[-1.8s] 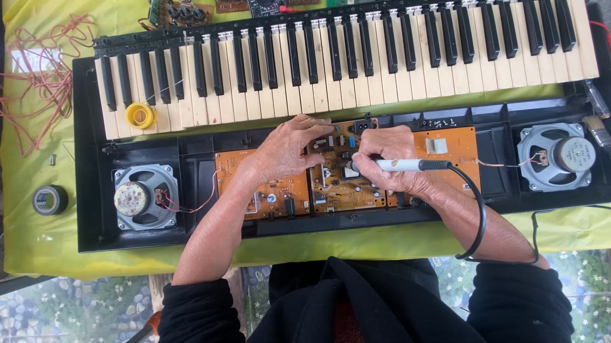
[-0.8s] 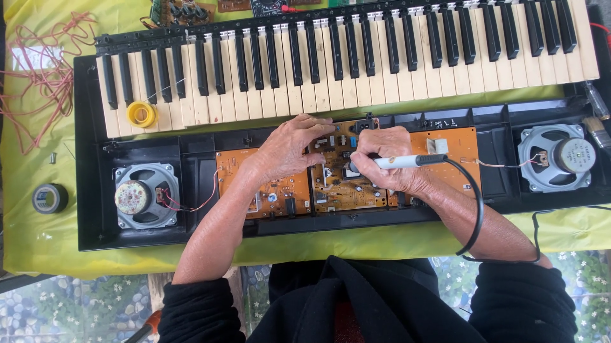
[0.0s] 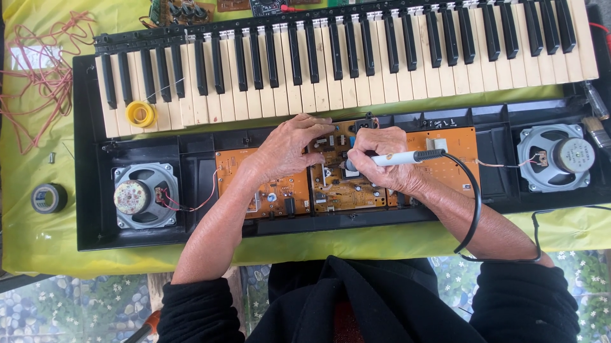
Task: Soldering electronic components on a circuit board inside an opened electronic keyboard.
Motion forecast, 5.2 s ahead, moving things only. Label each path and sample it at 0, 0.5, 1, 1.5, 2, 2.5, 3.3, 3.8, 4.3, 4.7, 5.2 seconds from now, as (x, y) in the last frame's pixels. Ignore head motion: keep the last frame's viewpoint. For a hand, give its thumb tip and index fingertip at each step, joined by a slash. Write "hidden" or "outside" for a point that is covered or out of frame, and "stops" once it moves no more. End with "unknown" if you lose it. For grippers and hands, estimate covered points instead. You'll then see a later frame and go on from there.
white and grey soldering iron: (385, 160) (390, 161) (384, 161) (398, 162) (386, 166) (406, 154) (388, 161) (389, 161) (424, 124) (434, 107) (382, 116)
right hand: (349, 146)/(368, 162) (356, 143)/(361, 164) (353, 142)/(359, 162) (361, 149)/(374, 169) (352, 150)/(372, 167) (364, 147)/(377, 166) (354, 145)/(371, 166) (356, 144)/(375, 164) (392, 118)/(382, 122) (395, 116)/(396, 96) (357, 119)/(360, 114)

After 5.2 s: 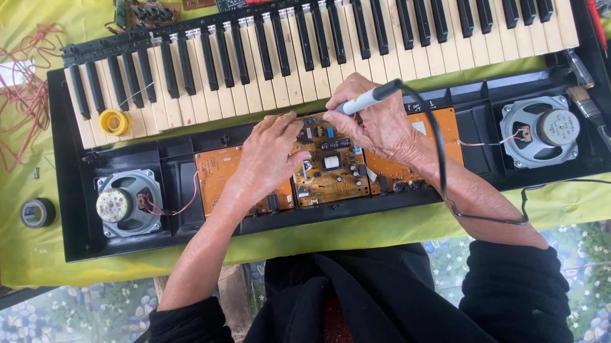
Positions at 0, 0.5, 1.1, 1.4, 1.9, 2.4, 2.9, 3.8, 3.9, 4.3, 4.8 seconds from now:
white and grey soldering iron: (352, 106) (340, 115) (328, 118) (358, 106) (346, 112) (344, 113) (345, 111) (348, 113) (345, 115) stops
left hand: (308, 154)/(301, 124) (311, 150)/(303, 124) (310, 144)/(302, 123) (310, 145)/(303, 124) (295, 142)/(294, 128) (289, 137)/(288, 129) stops
right hand: (328, 110)/(330, 105) (320, 116)/(326, 117) (314, 118)/(321, 121) (323, 107)/(325, 111) (315, 115)/(316, 111) (315, 113)/(314, 112) (314, 114)/(313, 112) (315, 119)/(314, 118) (313, 121)/(312, 119) stops

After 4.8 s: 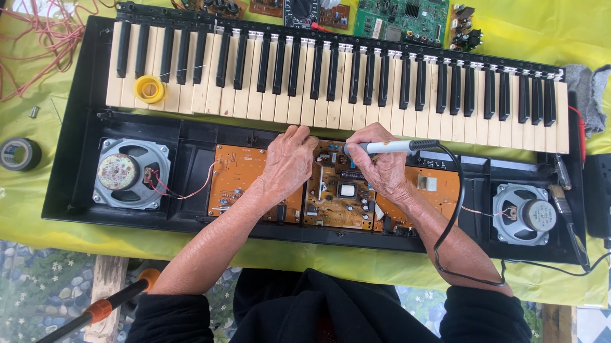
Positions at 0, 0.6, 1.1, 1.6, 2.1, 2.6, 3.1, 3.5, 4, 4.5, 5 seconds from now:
white and grey soldering iron: (378, 148) (431, 137) (419, 135) (412, 132) (420, 139) (406, 143) (408, 142) (410, 142) (406, 143) (411, 145) (402, 151)
right hand: (347, 143)/(347, 144) (399, 124)/(397, 137) (396, 125)/(397, 134) (391, 125)/(395, 133) (393, 132)/(395, 141) (385, 138)/(389, 146) (386, 137)/(389, 145) (386, 138)/(392, 147) (384, 140)/(390, 148) (386, 142)/(391, 151) (382, 144)/(387, 153)

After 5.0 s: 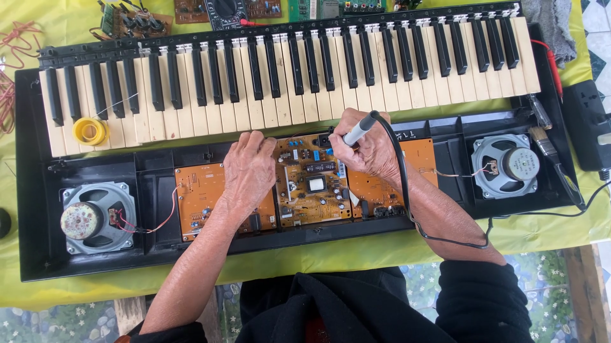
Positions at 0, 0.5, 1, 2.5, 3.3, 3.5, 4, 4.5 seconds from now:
white and grey soldering iron: (353, 135) (355, 135) (351, 139) (364, 138) (339, 153) (338, 155) stops
right hand: (330, 133)/(340, 141) (330, 136)/(338, 142) (329, 138)/(338, 146) (337, 140)/(346, 149) (327, 155)/(339, 162) (327, 157)/(338, 163) stops

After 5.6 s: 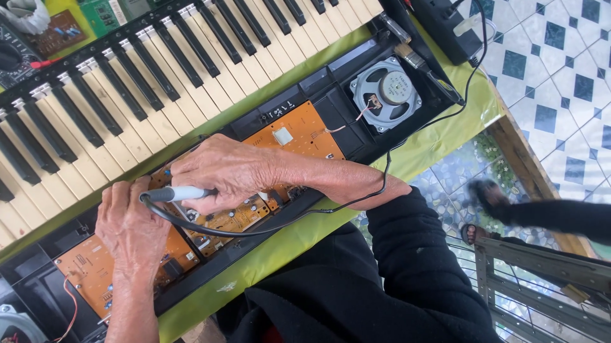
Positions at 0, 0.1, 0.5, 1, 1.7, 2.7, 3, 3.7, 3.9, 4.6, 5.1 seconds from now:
white and grey soldering iron: (186, 192) (188, 190) (197, 168) (194, 158) (177, 141) (185, 153) (209, 149) (241, 131) (241, 116) (251, 97) (204, 130)
left hand: (149, 188)/(146, 180) (141, 199)/(148, 180) (143, 204)/(145, 181) (143, 202)/(144, 180) (143, 200)/(141, 190) (150, 197)/(145, 188) (146, 202)/(141, 191) (138, 202)/(138, 194) (110, 212)/(113, 197) (113, 312)/(111, 302) (120, 303)/(118, 292)
right hand: (189, 197)/(193, 191) (187, 196)/(194, 189) (184, 181)/(190, 177) (164, 187)/(160, 184) (150, 164)/(146, 156) (169, 175)/(166, 170) (165, 167)/(171, 160) (187, 131)/(208, 123) (191, 115)/(216, 108) (211, 94)/(222, 88) (160, 140)/(168, 126)

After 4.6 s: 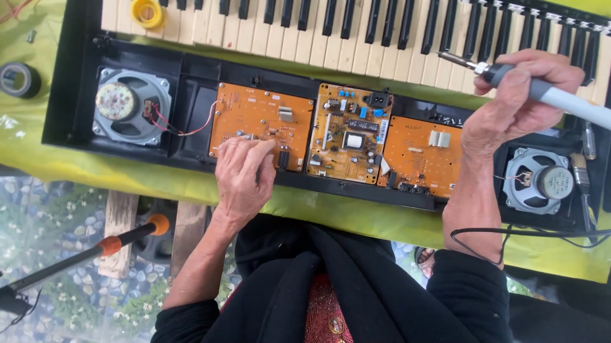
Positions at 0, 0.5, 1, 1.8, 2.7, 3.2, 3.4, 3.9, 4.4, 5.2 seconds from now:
white and grey soldering iron: (548, 93) (487, 87) (499, 86) (458, 111) (508, 101) (504, 98) (502, 97) (508, 98) (508, 115) (387, 115)
left hand: (266, 151)/(273, 143) (264, 150)/(270, 142) (272, 145)/(269, 126) (395, 97)/(392, 83) (324, 134)/(312, 132) (351, 100)/(362, 91) (350, 102)/(363, 89) (353, 101)/(362, 90) (343, 98)/(349, 91) (365, 95)/(365, 96)
right hand: (521, 67)/(526, 70) (449, 69)/(458, 64) (464, 74)/(467, 64) (406, 102)/(415, 94) (478, 77)/(471, 84) (471, 71)/(465, 82) (470, 70)/(463, 82) (473, 72)/(466, 81) (479, 83)/(467, 87) (384, 101)/(388, 104)

